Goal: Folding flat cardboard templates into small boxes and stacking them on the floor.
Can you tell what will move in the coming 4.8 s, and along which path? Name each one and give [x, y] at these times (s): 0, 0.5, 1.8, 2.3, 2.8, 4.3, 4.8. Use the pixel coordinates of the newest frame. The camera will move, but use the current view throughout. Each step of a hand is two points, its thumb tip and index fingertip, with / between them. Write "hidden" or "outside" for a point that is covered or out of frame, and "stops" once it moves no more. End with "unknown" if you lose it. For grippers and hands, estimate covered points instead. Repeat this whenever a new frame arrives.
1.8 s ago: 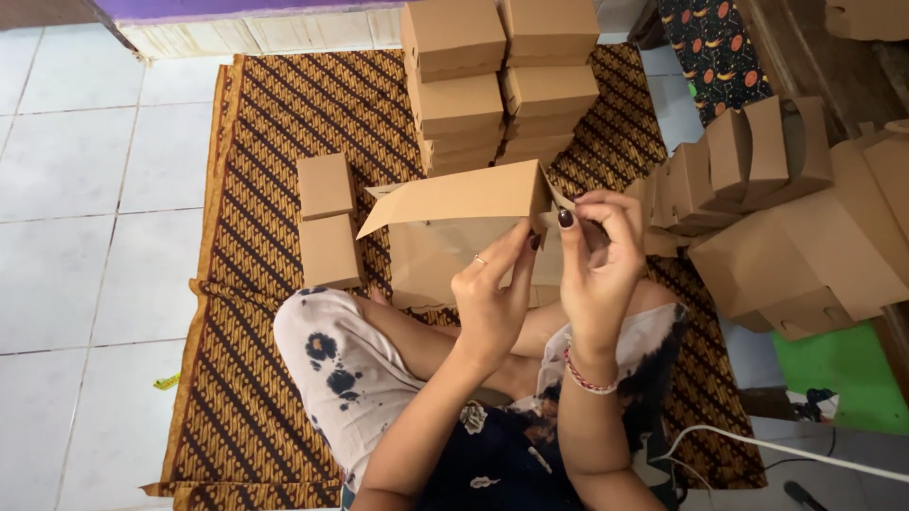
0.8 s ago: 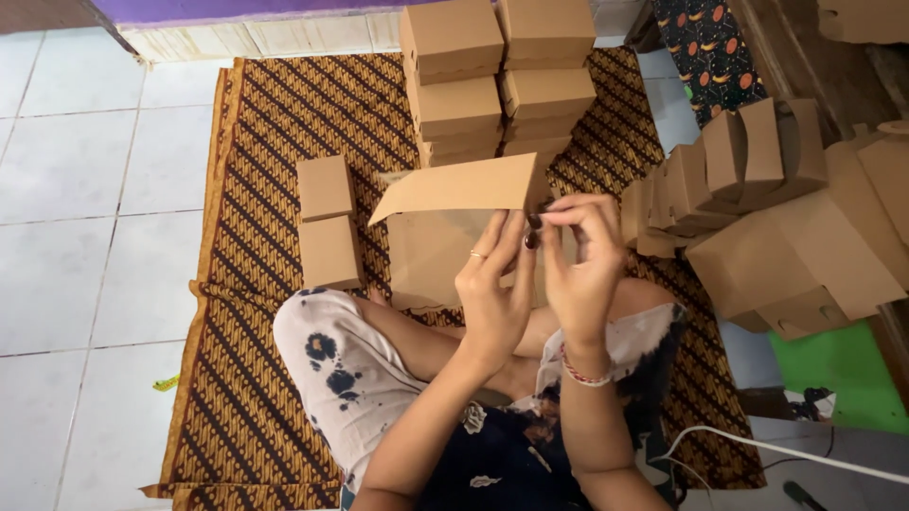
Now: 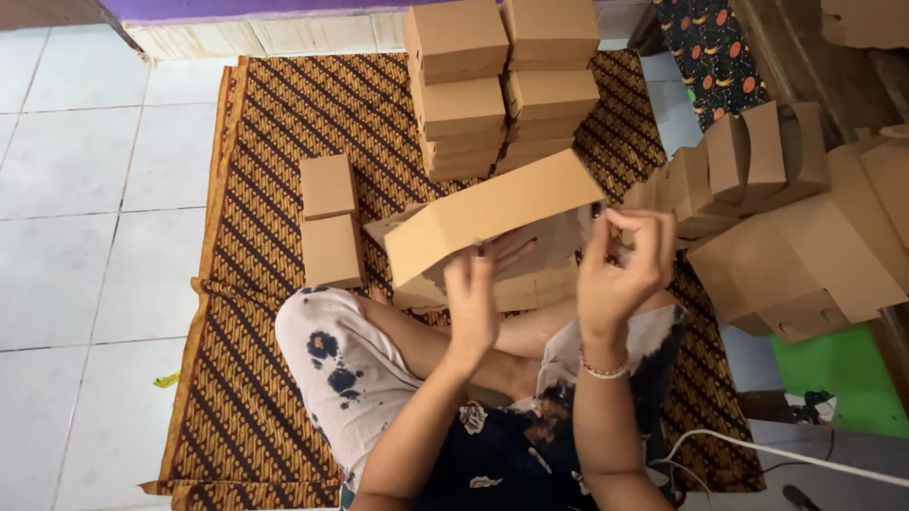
brown cardboard box template: [493, 220] [551, 197] [488, 207] [475, 228] [470, 248] [457, 237] [459, 234]
left hand: [485, 249]/[500, 224] [471, 231]/[471, 197] [540, 278]/[522, 276] [535, 254]/[533, 243] [522, 243]/[520, 231] [520, 248]/[512, 234] [525, 246]/[514, 223]
right hand: [608, 206]/[604, 210] [646, 200]/[649, 212] [554, 276]/[552, 267] [549, 206]/[540, 209] [549, 204]/[540, 205] [539, 213]/[535, 218] [540, 213]/[533, 215]

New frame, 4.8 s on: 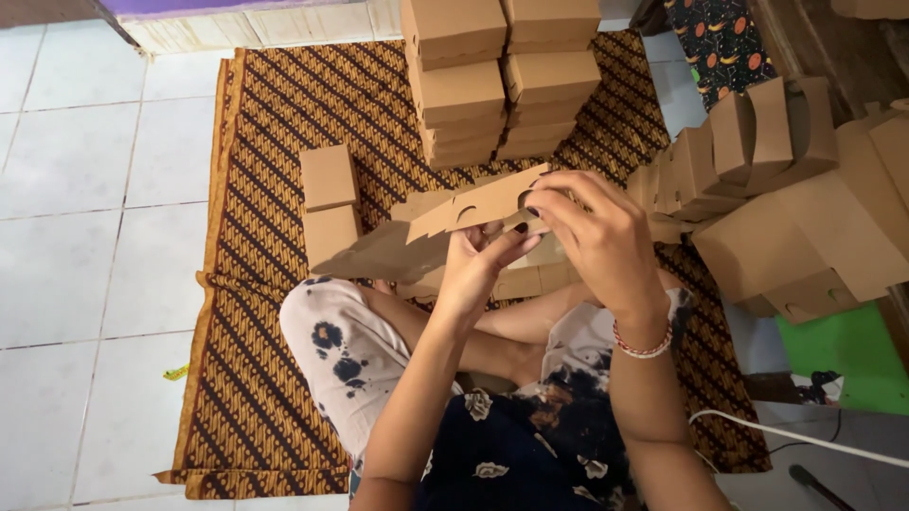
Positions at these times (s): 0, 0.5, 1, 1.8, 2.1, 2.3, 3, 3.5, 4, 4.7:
brown cardboard box template: [457, 224] [461, 222] [470, 218] [482, 236] [511, 237] [512, 237] [515, 239] [511, 232] [505, 221] [486, 240]
left hand: [524, 235]/[513, 212] [507, 230]/[501, 204] [520, 226]/[522, 206] [521, 229]/[539, 224] [438, 199]/[497, 220] [444, 197]/[496, 220] [454, 204]/[496, 220] [478, 219]/[479, 208] [502, 228]/[494, 213] [510, 235]/[486, 233]
right hand: [539, 201]/[532, 203] [541, 209]/[540, 213] [531, 225]/[522, 197] [544, 214]/[530, 211] [553, 210]/[546, 211] [554, 209]/[548, 212] [556, 216]/[547, 217] [561, 208]/[556, 211] [557, 200]/[552, 198] [538, 208]/[536, 206]

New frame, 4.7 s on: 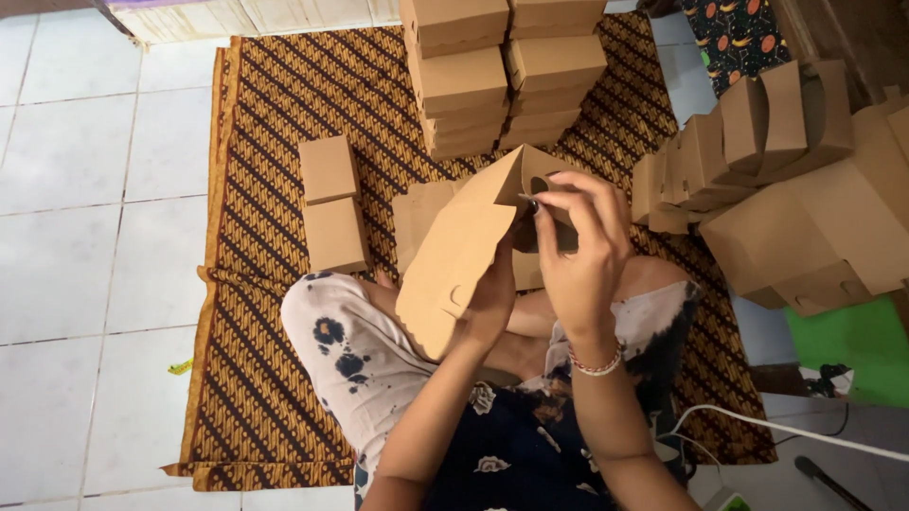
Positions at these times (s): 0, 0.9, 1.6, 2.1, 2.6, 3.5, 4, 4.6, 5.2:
brown cardboard box template: [486, 234] [484, 236] [484, 238] [482, 235] [478, 237] [478, 234] [478, 232] [478, 232] [457, 203]
left hand: [511, 228]/[487, 226] [513, 240]/[517, 218] [517, 230]/[513, 212] [509, 237]/[512, 212] [528, 241]/[508, 217] [513, 250]/[502, 225] [476, 245]/[492, 222] [487, 238]/[500, 219] [439, 193]/[435, 183]
right hand: [538, 201]/[536, 199] [533, 202]/[531, 201] [527, 200]/[526, 201] [525, 203]/[524, 203] [524, 200]/[529, 200] [521, 201]/[527, 200] [524, 208]/[530, 203] [515, 213]/[518, 216] [555, 218]/[545, 190]

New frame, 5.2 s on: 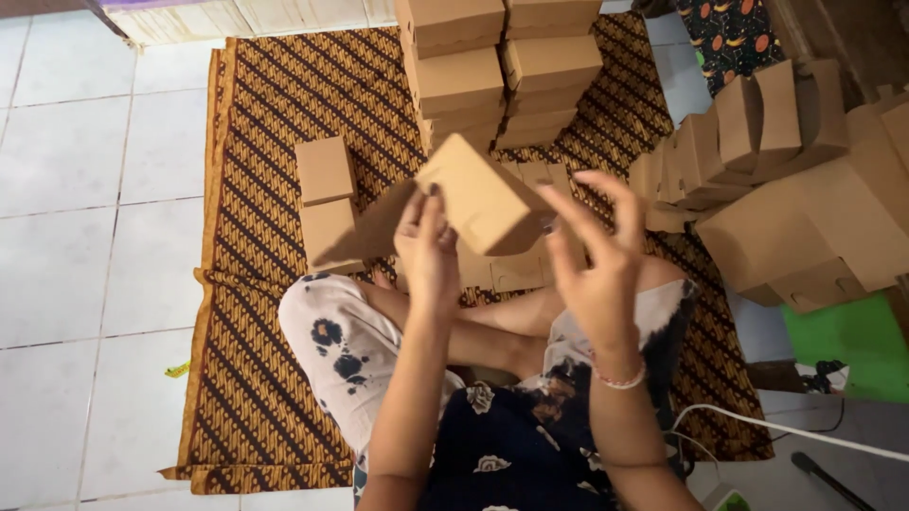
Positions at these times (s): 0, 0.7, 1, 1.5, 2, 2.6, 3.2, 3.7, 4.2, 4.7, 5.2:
brown cardboard box template: [454, 202] [469, 182] [465, 194] [478, 174] [488, 179] [489, 185] [498, 192] [504, 202] [501, 207] [501, 207] [503, 199]
left hand: [437, 192]/[432, 182] [390, 208]/[409, 202] [388, 220]/[409, 211] [468, 241]/[463, 202] [445, 206]/[459, 197] [423, 197]/[438, 187] [449, 202]/[462, 191] [458, 201]/[475, 205] [489, 207]/[478, 185] [549, 233]/[517, 194] [517, 215]/[523, 203]
right hand: [553, 217]/[542, 188] [557, 174]/[592, 117] [561, 159]/[566, 151] [570, 158]/[570, 160] [576, 167]/[570, 155] [565, 181]/[538, 180] [531, 205]/[535, 202] [539, 194]/[539, 184] [540, 186]/[535, 184] [539, 183]/[533, 179] [546, 184]/[539, 182]

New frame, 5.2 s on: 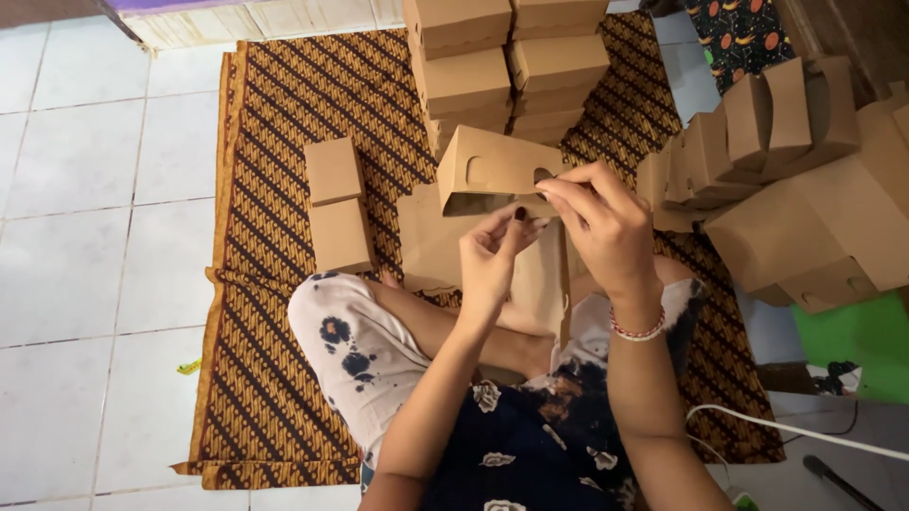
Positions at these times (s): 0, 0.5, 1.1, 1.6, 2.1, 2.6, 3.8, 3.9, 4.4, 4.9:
brown cardboard box template: [507, 199] [505, 203] [509, 202] [508, 203] [508, 202] [501, 193] [488, 194] [480, 195] [472, 200] [437, 199]
left hand: [521, 215]/[527, 204] [517, 207]/[525, 200] [518, 208]/[526, 201] [517, 207]/[524, 201] [516, 209]/[525, 200] [511, 205]/[518, 202] [516, 205]/[508, 198] [515, 204]/[496, 188] [499, 204]/[479, 188] [458, 201]/[441, 189]
right hand: [549, 184]/[542, 182] [546, 189]/[543, 190] [544, 190]/[543, 192] [544, 194]/[540, 193] [548, 191]/[547, 198] [538, 189]/[532, 192] [528, 190]/[528, 138] [526, 191]/[528, 143] [527, 192]/[519, 148] [553, 225]/[547, 198]

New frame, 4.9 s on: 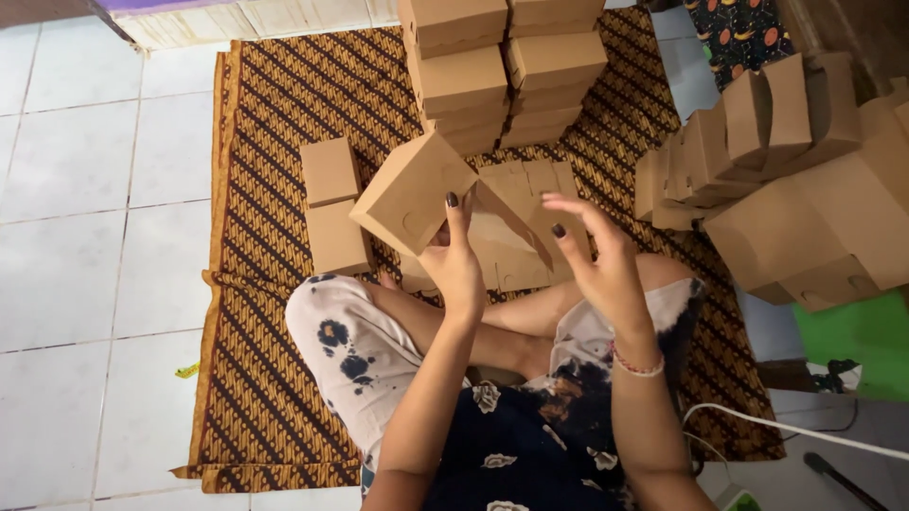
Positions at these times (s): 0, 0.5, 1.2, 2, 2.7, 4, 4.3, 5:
brown cardboard box template: [433, 199] [433, 208] [456, 228] [470, 240] [467, 248] [464, 243] [456, 242] [453, 239]
left hand: [454, 201]/[437, 188] [453, 211]/[424, 194] [459, 201]/[431, 198] [531, 239]/[532, 249] [516, 219]/[505, 197] [503, 222]/[502, 207] [495, 219]/[495, 204] [498, 213]/[496, 200]
right hand: [551, 224]/[544, 197] [531, 229]/[541, 229] [498, 212]/[526, 218] [509, 201]/[532, 206] [513, 192]/[521, 189] [516, 187]/[503, 181] [509, 185]/[507, 181] [502, 171]/[509, 183]

